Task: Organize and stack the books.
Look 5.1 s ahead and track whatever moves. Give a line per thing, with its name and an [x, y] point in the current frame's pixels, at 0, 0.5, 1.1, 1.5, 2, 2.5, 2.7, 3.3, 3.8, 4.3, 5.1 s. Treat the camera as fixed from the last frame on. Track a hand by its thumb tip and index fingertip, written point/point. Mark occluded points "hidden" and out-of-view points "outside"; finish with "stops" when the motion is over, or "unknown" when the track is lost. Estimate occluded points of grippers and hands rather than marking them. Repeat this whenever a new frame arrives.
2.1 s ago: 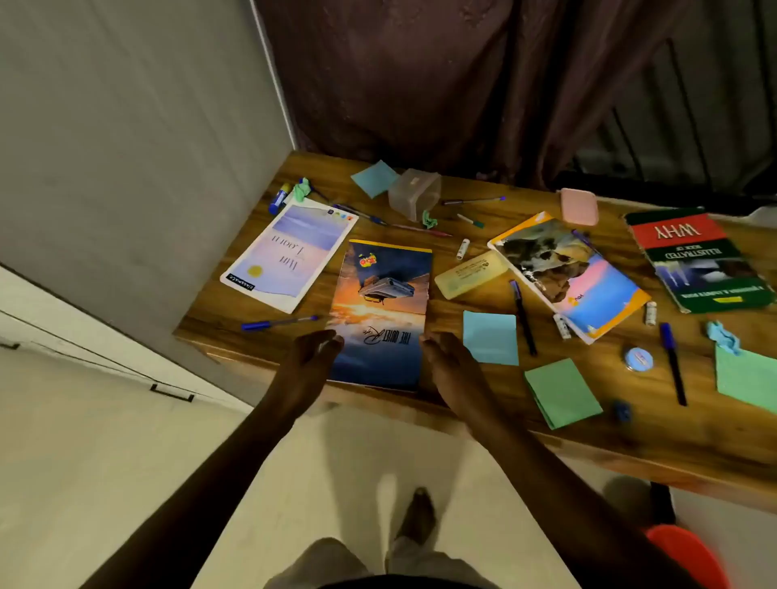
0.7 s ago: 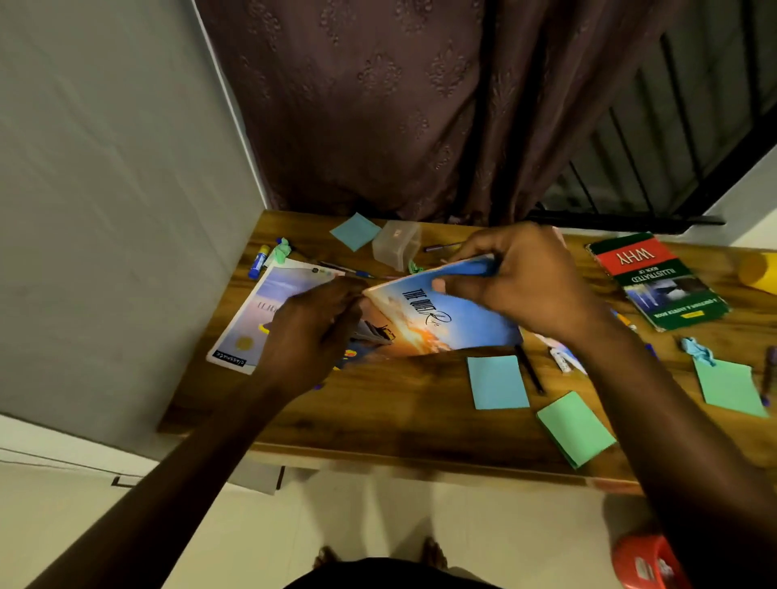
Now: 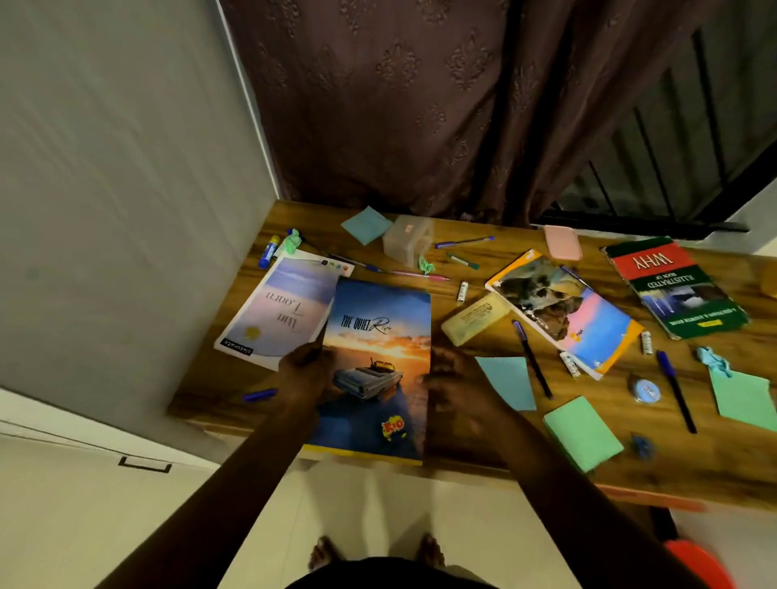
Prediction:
white and lavender 'Win Learn' notebook: [285, 308] [285, 308] [285, 308] [288, 309] [288, 292] [364, 318] [397, 321] [376, 347] [385, 373] [385, 375] [382, 368]
left hand: [333, 358]/[335, 353] [356, 379]/[351, 367] [281, 347]/[274, 328] [250, 350]/[241, 332] [249, 338]/[248, 326] [313, 276]/[301, 230] [346, 286]/[349, 277] [333, 330]/[335, 337] [346, 376]/[352, 361] [346, 379]/[348, 365] [497, 331]/[495, 304]
right hand: [417, 382]/[419, 352] [423, 384]/[424, 364] [375, 362]/[381, 346] [303, 343]/[308, 340] [283, 323]/[290, 317] [361, 252]/[365, 266] [397, 255]/[399, 260] [421, 351]/[424, 331] [423, 374]/[430, 358] [422, 371]/[428, 358] [599, 326]/[606, 324]

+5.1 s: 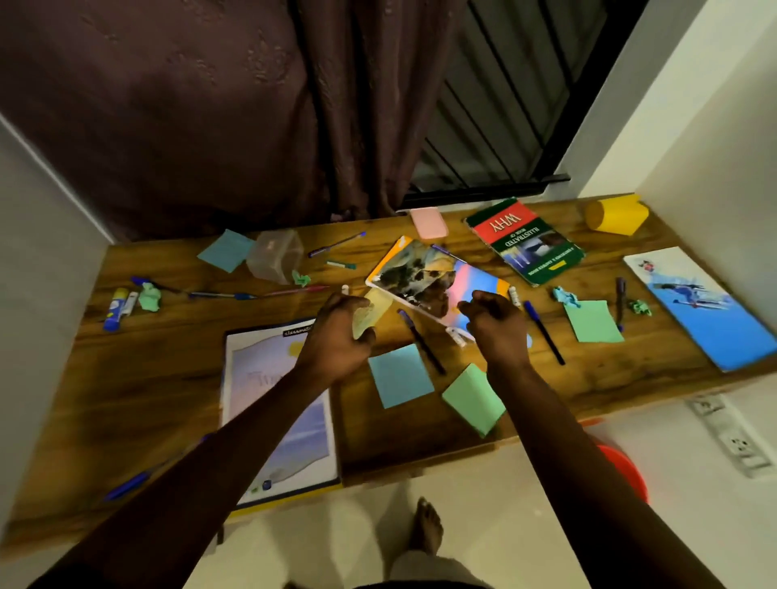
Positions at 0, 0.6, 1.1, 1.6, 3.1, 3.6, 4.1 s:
orange-edged notebook with rocky landscape cover: [437, 285] [452, 282] [453, 278] [458, 255] [260, 391] [263, 409] [260, 410]
left hand: [373, 331]/[367, 305] [432, 286]/[412, 268] [437, 286]/[410, 265] [443, 268]/[408, 257] [224, 392]/[223, 384] [227, 413]/[235, 391] [236, 400]/[228, 368]
right hand: [458, 301]/[466, 296] [484, 295]/[485, 294] [480, 302]/[490, 300] [486, 263]/[496, 255] [308, 367]/[310, 331] [311, 375]/[307, 359] [319, 374]/[318, 370]

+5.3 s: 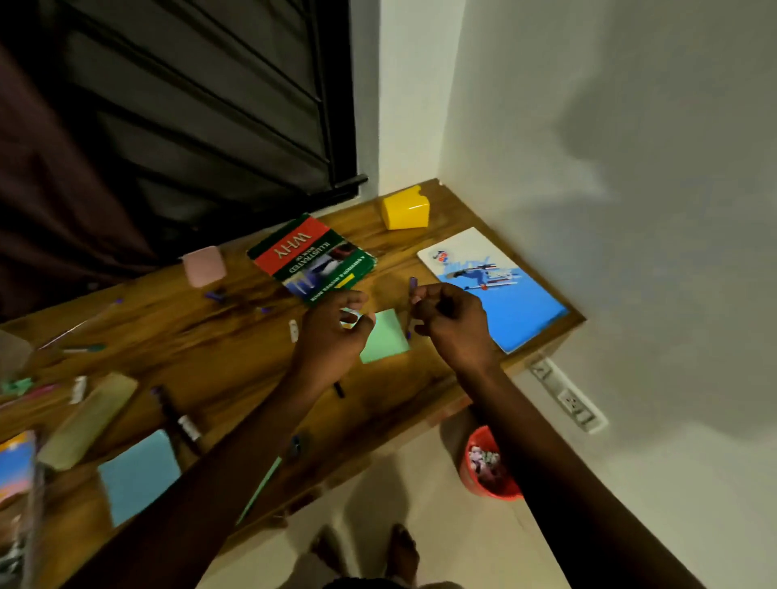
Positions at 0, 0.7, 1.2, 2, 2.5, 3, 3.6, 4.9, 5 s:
blue and white alpine skiing notebook: [492, 285] [492, 285] [484, 286] [467, 237] [331, 275] [122, 413] outside outside outside
left hand: [371, 315]/[368, 299] [471, 289]/[465, 270] [501, 313]/[475, 297] [466, 251]/[446, 204] [319, 259]/[310, 255] outside/[0, 456] outside outside outside
right hand: [417, 300]/[414, 299] [505, 278]/[511, 271] [527, 311]/[543, 284] [522, 228]/[502, 211] [398, 239]/[399, 235] [212, 391]/[212, 384] [35, 543]/[38, 521] [2, 539]/outside [2, 540]/outside

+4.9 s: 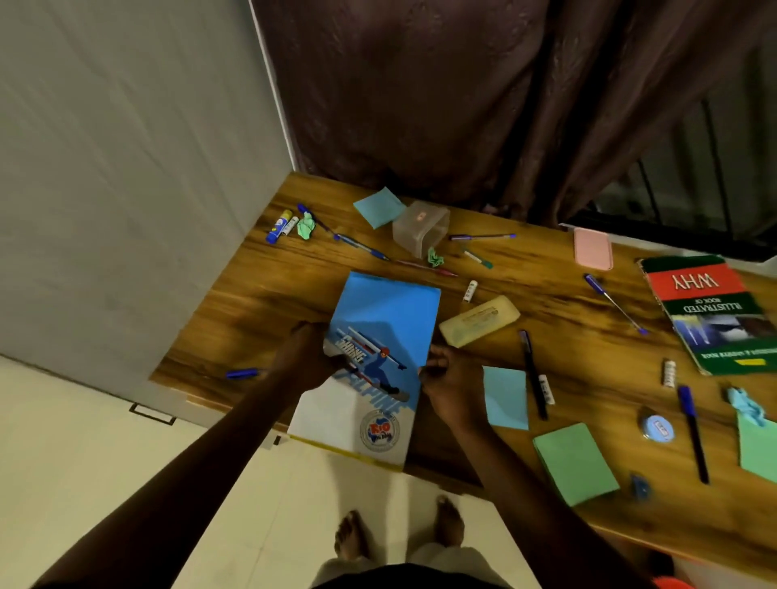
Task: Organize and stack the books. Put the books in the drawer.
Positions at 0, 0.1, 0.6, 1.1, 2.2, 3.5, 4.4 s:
left hand: [354, 361]/[334, 334] [353, 362]/[336, 332] [350, 361]/[335, 335] [376, 376]/[381, 356] outside/[582, 574] [633, 550]/[625, 552] [618, 535]/[611, 519]
right hand: [419, 369]/[420, 353] [420, 370]/[419, 353] [424, 377]/[420, 359] [432, 402]/[431, 393] outside outside/[758, 588] outside/[769, 586]

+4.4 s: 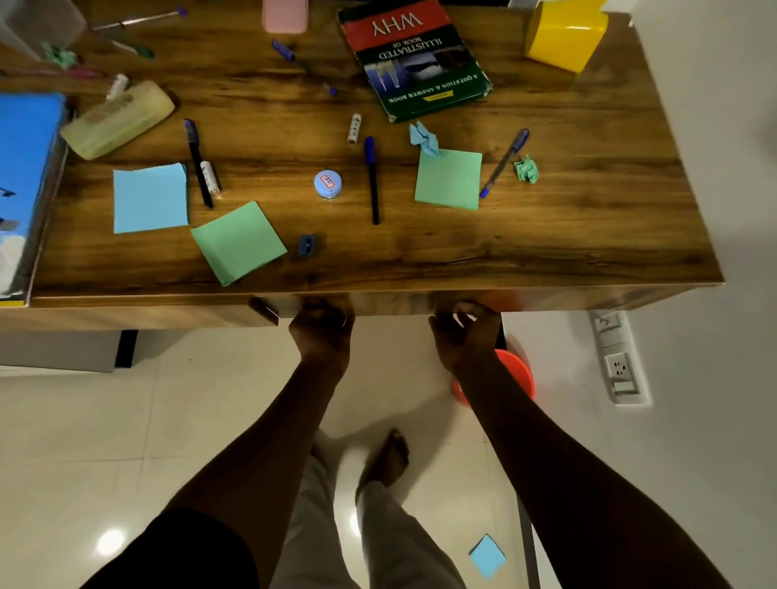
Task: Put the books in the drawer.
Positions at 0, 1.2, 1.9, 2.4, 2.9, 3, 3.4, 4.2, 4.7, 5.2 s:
blue and white alpine skiing notebook: [10, 194] [10, 194] [10, 194] [10, 194] [10, 194] [10, 194] [10, 194] [10, 194] [10, 194] outside
wooden desk drawer: [467, 301] [474, 343] [478, 350] [480, 363] [482, 393] [483, 396] [486, 408] [497, 405] stops
left hand: [328, 305]/[324, 294] [333, 363]/[336, 356] [343, 377]/[339, 361] [347, 411]/[342, 384] [341, 456]/[338, 447] [343, 470]/[341, 457] [349, 475]/[342, 467] [163, 389]/[169, 391] outside outside
right hand: [458, 310]/[460, 303] [451, 366]/[462, 363] [398, 368]/[392, 354] [389, 399]/[392, 383] [381, 445]/[392, 437] [381, 449]/[393, 444] [383, 470]/[397, 467] [219, 390]/[243, 392] [3, 313]/[53, 321] outside

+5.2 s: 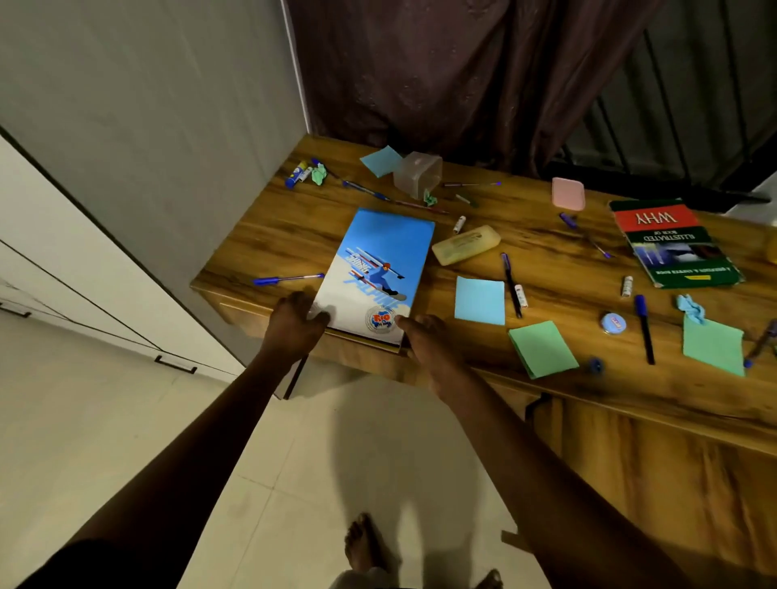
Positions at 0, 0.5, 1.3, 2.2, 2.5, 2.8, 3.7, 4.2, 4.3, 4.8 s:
blue and white alpine skiing notebook: [375, 272] [377, 274] [381, 258] [589, 428] [647, 512] [657, 544] [620, 466] [606, 460] stops
left hand: [330, 316]/[318, 301] [334, 293]/[329, 289] [326, 295]/[319, 277] [583, 450]/[583, 441] [643, 556]/[631, 540] [658, 577]/[645, 556] [609, 478]/[596, 463] [598, 476]/[580, 450] stops
right hand: [390, 315]/[402, 321] [386, 309]/[395, 319] [407, 290]/[399, 296] [682, 470]/[659, 436] [744, 551]/[704, 520] [752, 579]/[718, 557] [696, 510]/[689, 502] [669, 500]/[668, 474] [673, 503]/[672, 475] [668, 513]/[671, 480]

